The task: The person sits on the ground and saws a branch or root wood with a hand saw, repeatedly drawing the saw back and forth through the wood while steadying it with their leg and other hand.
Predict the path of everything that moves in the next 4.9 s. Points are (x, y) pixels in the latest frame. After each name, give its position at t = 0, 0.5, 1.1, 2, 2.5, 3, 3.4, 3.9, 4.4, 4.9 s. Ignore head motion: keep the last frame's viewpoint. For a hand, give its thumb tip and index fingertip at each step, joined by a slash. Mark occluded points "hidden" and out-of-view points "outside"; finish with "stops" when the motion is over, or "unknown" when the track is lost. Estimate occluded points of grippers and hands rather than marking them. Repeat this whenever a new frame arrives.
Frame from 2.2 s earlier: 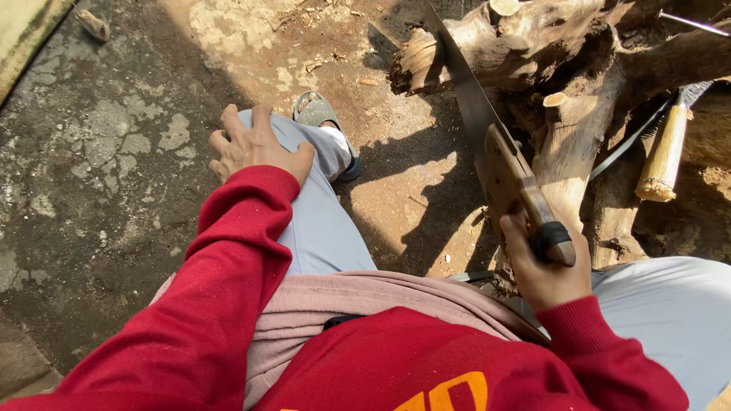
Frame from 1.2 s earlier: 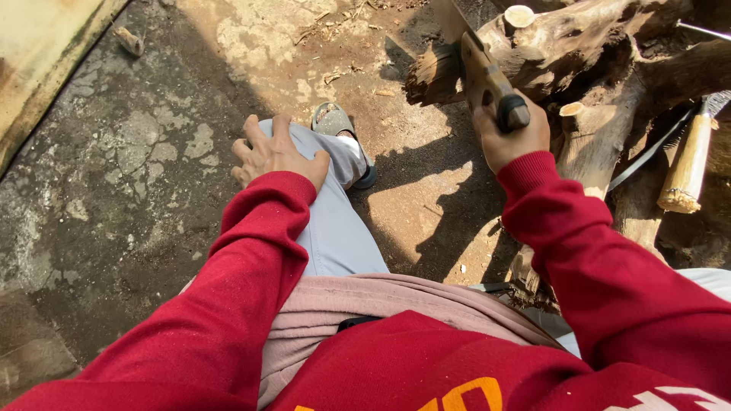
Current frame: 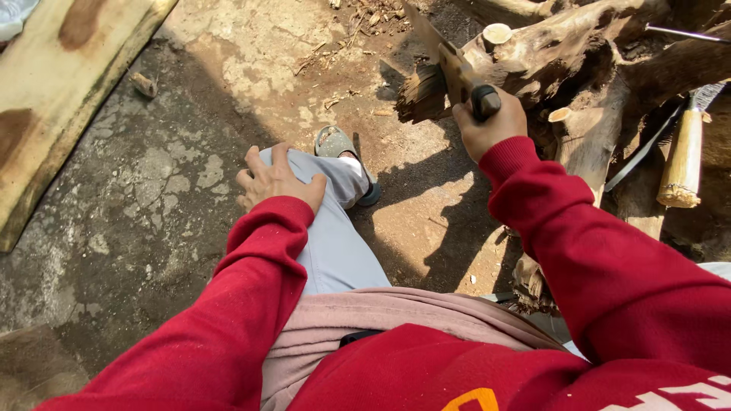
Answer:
hand saw with wooden handle: (452, 65) (457, 87) (461, 92) (475, 114) (451, 56) (466, 82) (505, 111) (482, 85) (455, 70) (453, 67)
right hand: (455, 114)/(461, 104) (465, 135)/(470, 125) (469, 143)/(474, 142) (479, 166)/(488, 158) (441, 73)/(452, 54) (488, 106)/(501, 111) (536, 113)/(537, 107) (506, 84)/(503, 84) (470, 65)/(481, 60) (458, 58)/(464, 51)

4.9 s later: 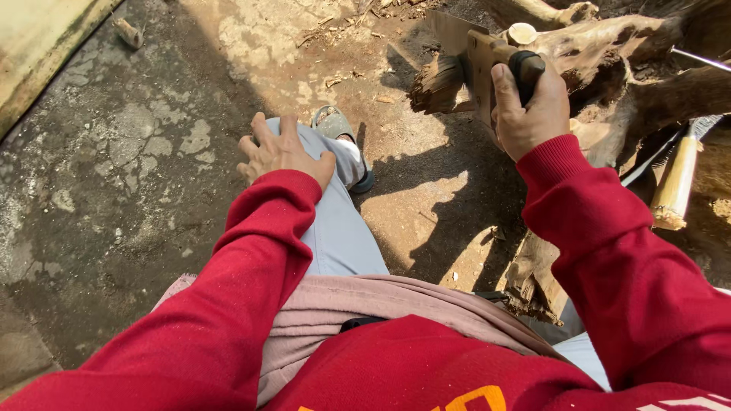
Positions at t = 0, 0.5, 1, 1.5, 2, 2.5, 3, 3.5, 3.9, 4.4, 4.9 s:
hand saw with wooden handle: (481, 66) (491, 79) (525, 105) (535, 124) (512, 128) (485, 87) (478, 62) (483, 99) (506, 179) (503, 181) (481, 92)
right hand: (489, 58)/(493, 52) (512, 90)/(518, 88) (561, 115)/(560, 107) (574, 150)/(571, 152) (536, 171)/(539, 174) (496, 128)/(505, 134) (479, 96)/(491, 111) (489, 146)/(492, 145) (515, 243)/(517, 239) (504, 246)/(506, 243) (479, 143)/(481, 142)

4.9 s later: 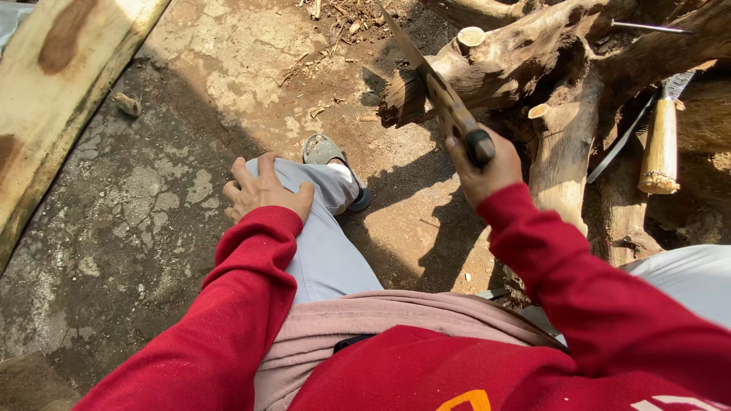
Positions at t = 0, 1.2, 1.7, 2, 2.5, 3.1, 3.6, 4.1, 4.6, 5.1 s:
hand saw with wooden handle: (440, 91) (432, 67) (435, 74) (461, 73) (440, 66) (444, 66) (426, 58) (428, 55) (441, 61) (478, 67)
right hand: (448, 141)/(451, 139) (434, 101)/(441, 85) (448, 66)/(453, 65) (473, 37)/(479, 61) (445, 42)/(452, 52) (447, 30)/(459, 50) (425, 24)/(431, 35) (424, 24)/(434, 40) (445, 29)/(455, 47) (509, 29)/(520, 59)

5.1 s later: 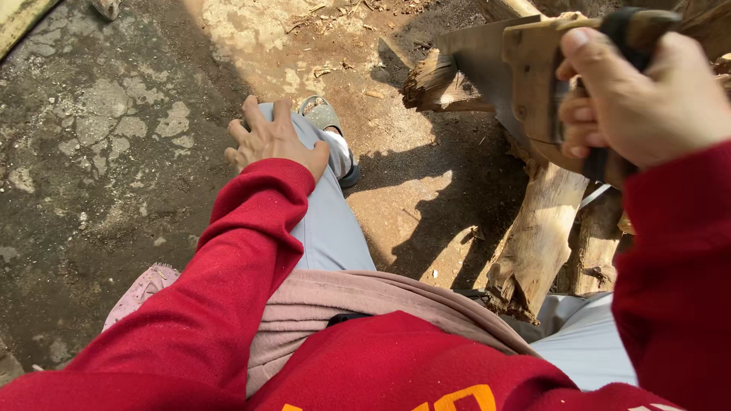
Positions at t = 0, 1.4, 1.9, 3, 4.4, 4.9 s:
hand saw with wooden handle: (532, 82) (478, 57) (479, 54) (482, 63) (510, 73) (484, 66)
right hand: (578, 54)/(574, 86) (483, 20)/(483, 38) (483, 13)/(486, 46) (505, 25)/(504, 55) (536, 49)/(529, 72) (503, 23)/(500, 52)

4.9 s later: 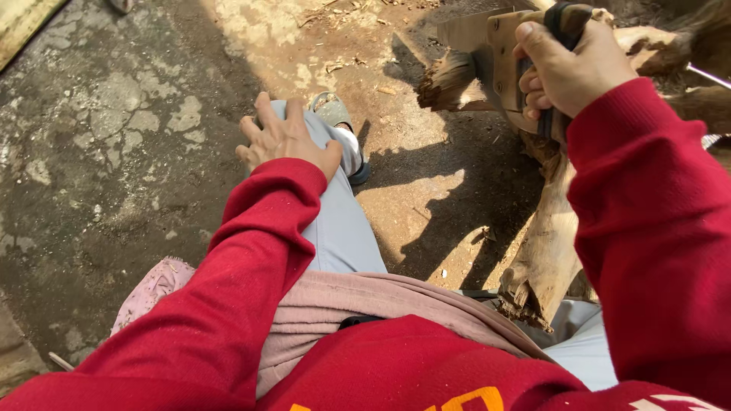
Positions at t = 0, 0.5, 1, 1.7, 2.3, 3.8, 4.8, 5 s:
hand saw with wooden handle: (505, 63) (492, 55) (503, 76) (489, 60) (496, 57) (543, 99) (496, 61) (541, 105)
right hand: (528, 17)/(522, 48) (497, 25)/(494, 46) (522, 68)/(518, 84) (496, 57)/(491, 59) (499, 49)/(494, 59) (573, 95)/(561, 116) (503, 51)/(497, 64) (571, 106)/(555, 117)

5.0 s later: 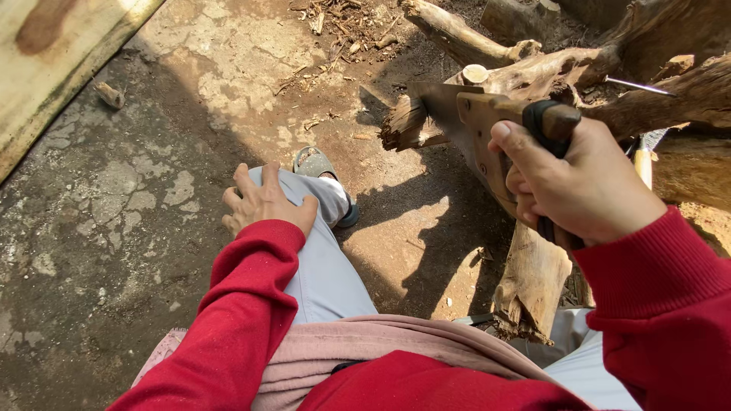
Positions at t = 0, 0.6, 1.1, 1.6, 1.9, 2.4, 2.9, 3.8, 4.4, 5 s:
hand saw with wooden handle: (482, 131) (486, 137) (468, 124) (441, 108) (471, 137) (483, 180) (479, 191) (451, 132) (443, 121) (444, 128)
right hand: (506, 128)/(498, 139) (511, 140)/(506, 157) (482, 129)/(475, 140) (447, 111)/(450, 112) (486, 164)/(489, 145) (493, 229)/(491, 209) (481, 239)/(481, 228) (460, 172)/(463, 171) (449, 159)/(454, 163) (446, 161)/(450, 164)

